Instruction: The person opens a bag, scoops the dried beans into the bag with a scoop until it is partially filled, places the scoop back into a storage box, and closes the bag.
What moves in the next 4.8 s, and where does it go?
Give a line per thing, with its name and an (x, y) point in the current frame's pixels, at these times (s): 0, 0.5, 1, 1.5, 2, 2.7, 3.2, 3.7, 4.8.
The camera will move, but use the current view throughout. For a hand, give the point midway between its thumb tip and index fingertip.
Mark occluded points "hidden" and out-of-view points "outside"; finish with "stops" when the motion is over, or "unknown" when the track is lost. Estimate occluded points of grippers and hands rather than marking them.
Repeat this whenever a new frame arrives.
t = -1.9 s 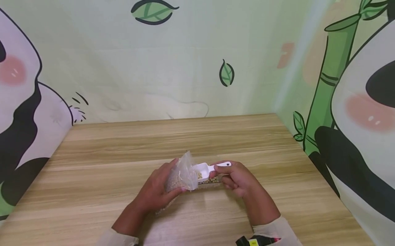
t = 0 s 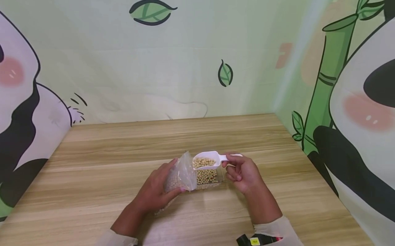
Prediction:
white plastic scoop: (211, 160) (206, 163) (206, 163) (208, 161) (214, 162) (215, 165) (217, 166) (217, 167) (210, 172)
right hand: (222, 154) (211, 156) (213, 156) (216, 155) (222, 155) (213, 161) stops

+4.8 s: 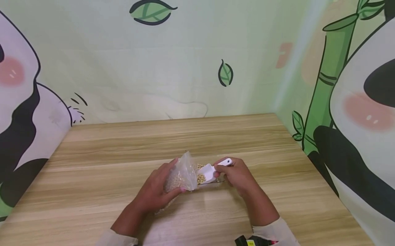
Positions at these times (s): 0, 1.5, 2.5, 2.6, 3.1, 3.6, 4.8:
white plastic scoop: (210, 172) (206, 172) (210, 165) (210, 164) (213, 157) (210, 159) (220, 155)
right hand: (211, 164) (209, 166) (216, 159) (217, 158) (222, 152) (218, 153) (223, 152)

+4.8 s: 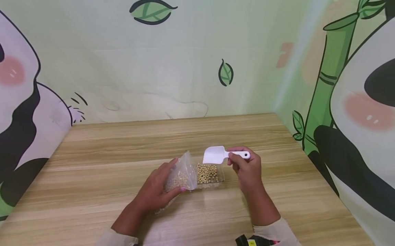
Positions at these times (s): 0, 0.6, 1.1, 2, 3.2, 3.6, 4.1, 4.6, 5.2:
white plastic scoop: (220, 154) (216, 166) (217, 169) (213, 171) (207, 174) (207, 172) (207, 169) (209, 164) (212, 158)
right hand: (223, 151) (214, 163) (216, 163) (213, 163) (208, 168) (209, 166) (211, 164) (216, 160) (221, 152)

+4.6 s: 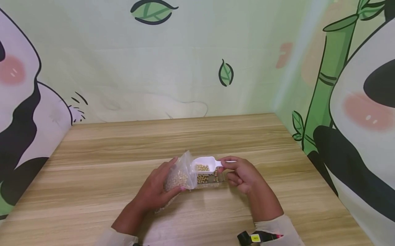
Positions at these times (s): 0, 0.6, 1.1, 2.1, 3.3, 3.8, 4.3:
white plastic scoop: (209, 164) (212, 158) (207, 162) (220, 158) (223, 160) stops
right hand: (216, 159) (221, 151) (212, 155) (216, 152) (216, 155) (217, 154) (219, 153)

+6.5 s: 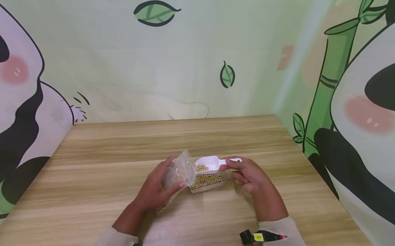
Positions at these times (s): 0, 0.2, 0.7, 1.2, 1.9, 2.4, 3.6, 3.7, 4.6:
clear plastic zip bag: (178, 176) (178, 176) (178, 175) (177, 177) (172, 176) (170, 182) (176, 190) (176, 191) (185, 203)
left hand: (178, 166) (177, 165) (177, 165) (177, 166) (171, 165) (167, 167) (171, 177) (171, 179) (161, 181)
right hand: (220, 158) (223, 155) (225, 153) (212, 155) (223, 154) (219, 164) (186, 182) (185, 182) (199, 180)

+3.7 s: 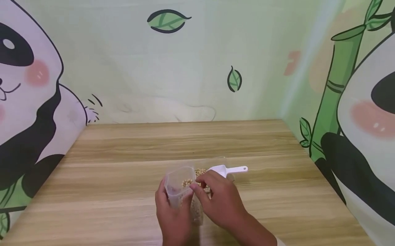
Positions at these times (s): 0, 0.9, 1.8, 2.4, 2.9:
clear plastic zip bag: (183, 189) (192, 201) stops
left hand: (179, 178) (169, 179) (173, 179) (182, 180) (188, 181)
right hand: (192, 181) (207, 179) (210, 178) (200, 178) (196, 180)

